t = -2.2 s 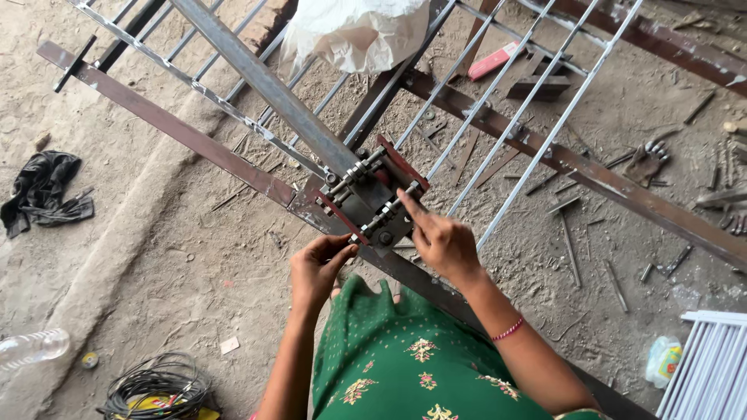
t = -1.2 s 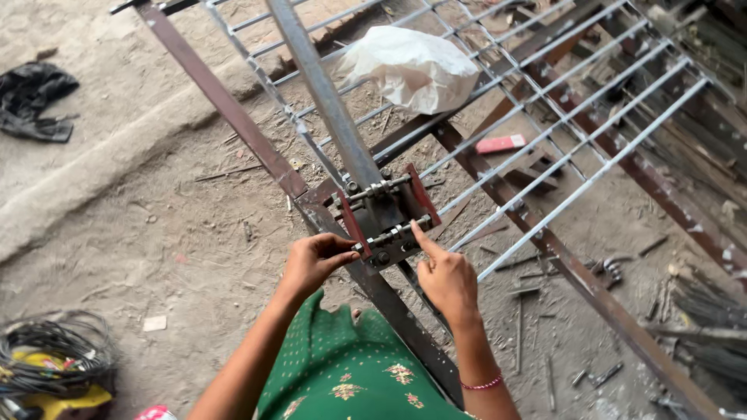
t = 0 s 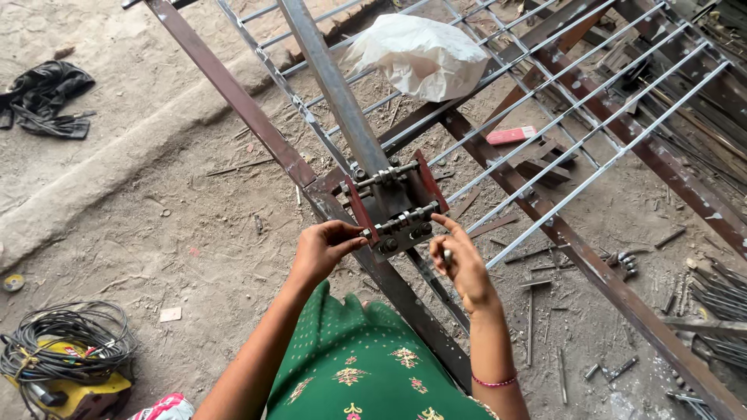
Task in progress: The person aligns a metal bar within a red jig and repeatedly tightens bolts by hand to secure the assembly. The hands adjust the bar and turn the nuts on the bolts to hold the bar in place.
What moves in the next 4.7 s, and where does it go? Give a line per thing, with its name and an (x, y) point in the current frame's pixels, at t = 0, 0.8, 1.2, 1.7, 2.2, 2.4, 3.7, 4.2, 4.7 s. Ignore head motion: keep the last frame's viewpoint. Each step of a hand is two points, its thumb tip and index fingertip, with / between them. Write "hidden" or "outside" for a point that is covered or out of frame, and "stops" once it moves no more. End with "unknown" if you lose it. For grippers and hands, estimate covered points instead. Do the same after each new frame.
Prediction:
short loose steel bolt: (447, 257) hidden hidden hidden hidden hidden hidden hidden (429, 270)
right hand: (444, 239)/(434, 217) (410, 238)/(409, 204) (415, 241)/(418, 221) (412, 225)/(410, 203) (402, 248)/(399, 240) (392, 247)/(404, 218) (400, 255)/(411, 228) (398, 264)/(414, 234) (424, 269)/(430, 264)

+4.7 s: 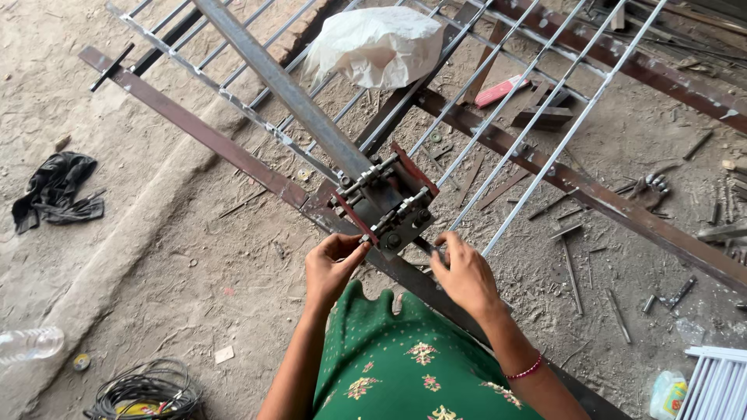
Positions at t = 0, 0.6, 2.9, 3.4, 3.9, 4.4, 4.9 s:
short loose steel bolt: (442, 253) (408, 217) hidden hidden hidden hidden hidden
left hand: (365, 246)/(360, 243) (357, 249)/(359, 240) (358, 207)/(357, 197) (363, 250)/(359, 237) stops
right hand: (436, 254)/(442, 247) (412, 226)/(411, 210) (376, 216)/(373, 203) (403, 219)/(398, 212) (413, 216)/(411, 204) (408, 217)/(406, 205) (409, 216)/(405, 207)

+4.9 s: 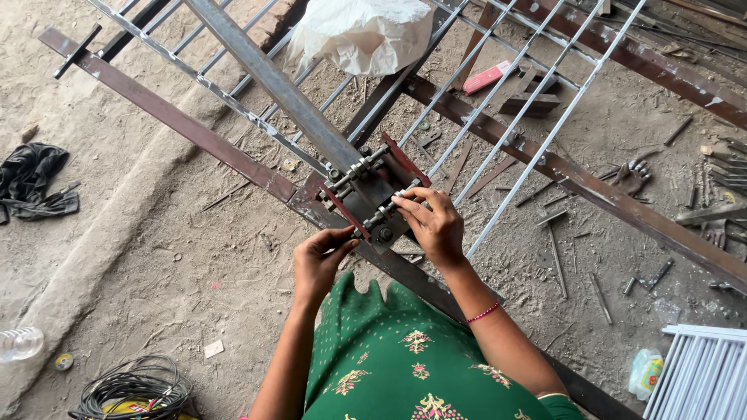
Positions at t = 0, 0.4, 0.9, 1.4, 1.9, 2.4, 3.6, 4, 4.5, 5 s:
left hand: (354, 242)/(352, 229) (354, 243)/(350, 230) (353, 243)/(350, 231) (354, 244)/(350, 231) (353, 244)/(349, 230) (352, 244)/(349, 231) (353, 242)/(373, 224) (356, 242)/(370, 220) (355, 243)/(368, 218) (354, 247)/(348, 236)
right hand: (401, 208)/(396, 199) (399, 208)/(397, 199) (403, 209)/(398, 201) (396, 208)/(388, 202) (394, 210)/(390, 200) (400, 209)/(388, 205) (393, 209)/(395, 200) (365, 259)/(361, 249) (364, 255)/(362, 230) (378, 248)/(370, 258)

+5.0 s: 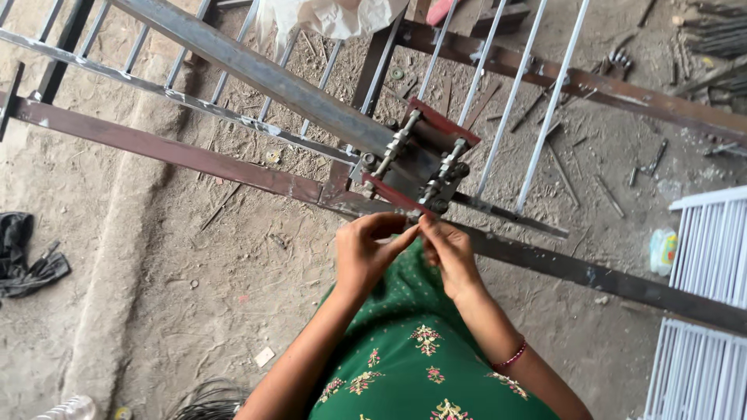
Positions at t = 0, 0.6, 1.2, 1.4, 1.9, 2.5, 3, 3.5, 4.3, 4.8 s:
left hand: (414, 230)/(401, 220) (404, 228)/(407, 225) stops
right hand: (429, 221)/(422, 234) (419, 225)/(420, 223) (427, 222)/(409, 215) (422, 222)/(412, 221) (424, 231)/(425, 231) (434, 234)/(417, 231) (447, 234)/(433, 239) (434, 242)/(421, 224) (432, 239)/(421, 222) (451, 240)/(425, 239)

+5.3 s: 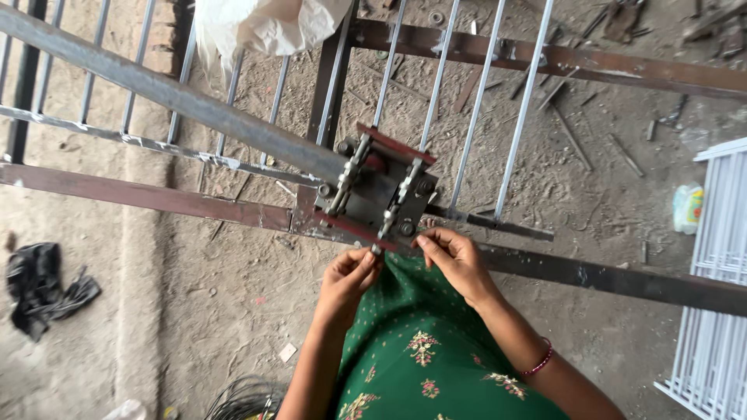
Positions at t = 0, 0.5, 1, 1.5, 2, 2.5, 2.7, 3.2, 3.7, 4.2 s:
steel jig bolt with nuts: (385, 229) (364, 255) (356, 265) (381, 245) (391, 228) (394, 223) stops
left hand: (367, 259)/(371, 257) (348, 283)/(353, 280) (340, 296)/(341, 285) (359, 270)/(365, 268) (376, 252)/(382, 244) (377, 247)/(383, 239) (376, 246)/(382, 239) (374, 242)/(379, 235) stops
right hand: (422, 242)/(414, 246) (423, 243)/(419, 244) (438, 238)/(433, 238) (421, 223)/(413, 203) (405, 225)/(389, 205) (409, 211)/(396, 201) (409, 209)/(397, 201) (415, 211)/(418, 204) (421, 207)/(419, 194) (459, 209)/(457, 200)

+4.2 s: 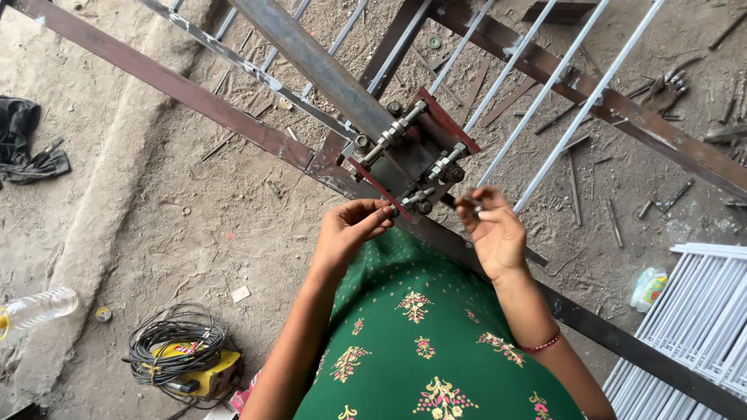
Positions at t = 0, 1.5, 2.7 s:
right hand: (477, 207)/(478, 198) (436, 201)/(446, 203) (432, 193)/(435, 200)

